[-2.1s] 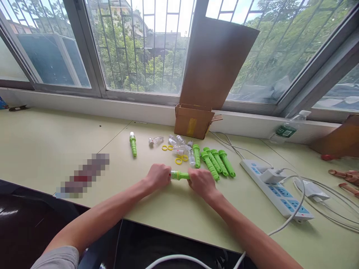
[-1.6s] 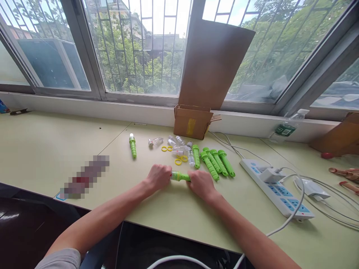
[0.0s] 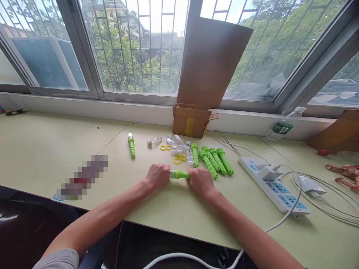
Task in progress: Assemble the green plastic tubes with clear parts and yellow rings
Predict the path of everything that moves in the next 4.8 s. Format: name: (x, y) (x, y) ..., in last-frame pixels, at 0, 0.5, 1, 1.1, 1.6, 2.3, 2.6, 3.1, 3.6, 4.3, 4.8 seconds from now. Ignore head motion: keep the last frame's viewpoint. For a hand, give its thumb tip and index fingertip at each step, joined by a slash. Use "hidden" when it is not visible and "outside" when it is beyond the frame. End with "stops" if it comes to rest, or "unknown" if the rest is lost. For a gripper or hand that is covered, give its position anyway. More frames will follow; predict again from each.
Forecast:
green tube with clear bottle attached: (177, 175) (178, 173) (180, 171) (179, 171) (178, 170) (174, 165) (173, 165) (173, 166) (173, 165) (170, 165) (166, 164)
left hand: (164, 174)/(166, 174) (167, 171)/(169, 170) (176, 173)/(174, 164) (179, 176)/(174, 167) (180, 174)/(172, 166) (173, 166)/(165, 161) (172, 166)/(165, 161) (170, 168)/(164, 163) (170, 169)/(173, 160) (170, 168)/(169, 162) (164, 162)/(165, 159)
right hand: (191, 177)/(193, 178) (190, 175)/(192, 178) (189, 173)/(192, 177) (189, 173)/(192, 177) (187, 174)/(189, 173) (185, 174)/(181, 166) (185, 175)/(181, 166) (184, 175)/(180, 167) (183, 175)/(181, 170) stops

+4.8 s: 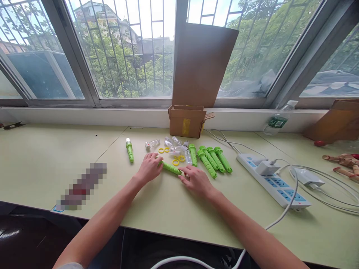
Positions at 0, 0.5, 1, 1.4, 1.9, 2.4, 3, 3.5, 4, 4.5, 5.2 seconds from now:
green tube with clear bottle attached: (165, 166) (161, 164) (155, 161) (150, 158) (145, 155) (143, 152) (141, 151) (140, 151) (138, 151) stops
left hand: (163, 164)/(164, 161) (165, 164)/(165, 161) (171, 173)/(166, 165) (166, 169)/(162, 164) (157, 166)/(163, 164) (149, 167)/(160, 163) (147, 164)/(154, 156) (150, 162)/(153, 156) (151, 162)/(152, 157) (152, 162)/(150, 159) (157, 163)/(155, 159)

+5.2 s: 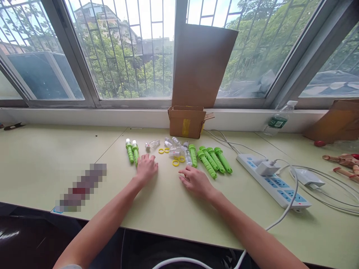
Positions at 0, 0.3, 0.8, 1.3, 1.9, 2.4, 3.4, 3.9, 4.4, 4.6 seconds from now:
left hand: (157, 163)/(155, 160) (165, 170)/(165, 167) (165, 171)/(165, 168) (165, 171)/(165, 167) (166, 171)/(165, 167) (166, 171)/(165, 167) (171, 174)/(173, 164) (174, 180)/(171, 175) (165, 163)/(166, 159) (176, 177)/(178, 166)
right hand: (181, 177)/(179, 174) (182, 177)/(179, 173) (182, 177)/(179, 173) (182, 177)/(179, 173) (188, 168)/(185, 163) (186, 173)/(185, 158) (188, 172)/(191, 164) stops

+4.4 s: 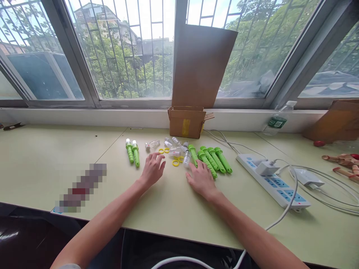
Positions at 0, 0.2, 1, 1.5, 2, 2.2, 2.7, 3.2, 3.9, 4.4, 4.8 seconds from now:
green plastic tube: (194, 155) (194, 155) (194, 156) (194, 155) (194, 157) (195, 159) (196, 164) (194, 160) (183, 155) (182, 155) (179, 157)
yellow plastic ring: (176, 163) (175, 163) (169, 160) hidden hidden hidden hidden hidden hidden hidden hidden
small clear bottle with white cap: (186, 159) (186, 159) (186, 159) (186, 159) (186, 159) (186, 159) (185, 162) (184, 162) (186, 173) stops
left hand: (165, 163)/(166, 159) (176, 177)/(178, 166) (173, 178)/(174, 165) (170, 174)/(171, 166) stops
right hand: (188, 173)/(189, 165) (188, 173)/(189, 165) (188, 174)/(189, 166) (189, 173)/(190, 166) (191, 172)/(194, 171) (192, 171)/(196, 171) (194, 171)/(197, 167) (194, 167)/(194, 159) (189, 166)/(187, 158) (188, 167)/(186, 160) (187, 167)/(184, 160)

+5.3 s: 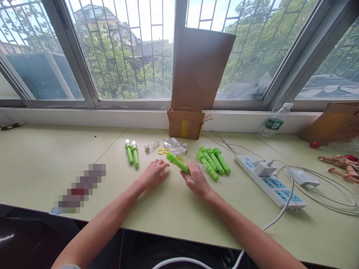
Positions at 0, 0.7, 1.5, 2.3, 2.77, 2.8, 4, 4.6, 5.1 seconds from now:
yellow plastic ring: hidden (166, 162) (163, 159) (161, 159) (165, 159) (165, 159) (167, 159) (167, 156) (176, 159)
left hand: (169, 174)/(171, 168) (163, 168)/(168, 166) (161, 161)/(165, 156) (163, 162)/(164, 156) (164, 163)/(165, 156) (164, 163)/(165, 156) (168, 165)/(167, 162) (170, 163)/(167, 157) (177, 163)/(176, 159)
right hand: (183, 172)/(186, 174) (184, 172)/(186, 174) (186, 173)/(186, 174) (186, 174)/(186, 174) (186, 174)/(185, 173) (185, 174)/(185, 173) (184, 172)/(184, 172) (183, 172)/(182, 171) (185, 173)/(185, 158)

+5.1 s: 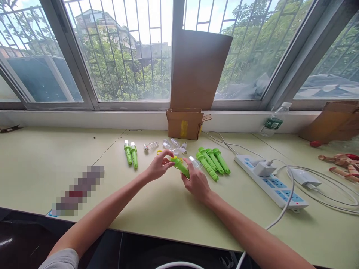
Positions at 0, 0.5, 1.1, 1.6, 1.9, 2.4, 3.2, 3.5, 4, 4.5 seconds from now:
green plastic tube: (181, 167) (182, 169) (181, 171) (183, 170) (183, 171) (182, 171) (182, 173) (184, 177) (182, 169) (181, 172)
left hand: (176, 163)/(175, 159) (178, 168)/(176, 165) (177, 170)/(173, 167) stops
right hand: (184, 174)/(183, 159) (184, 175)/(178, 159) (182, 176)/(176, 161) (180, 175)/(178, 159) (180, 175)/(178, 159) (178, 175)/(177, 159) (179, 175)/(178, 160) (179, 174)/(178, 162) (179, 172)/(178, 171) (180, 172)/(179, 178)

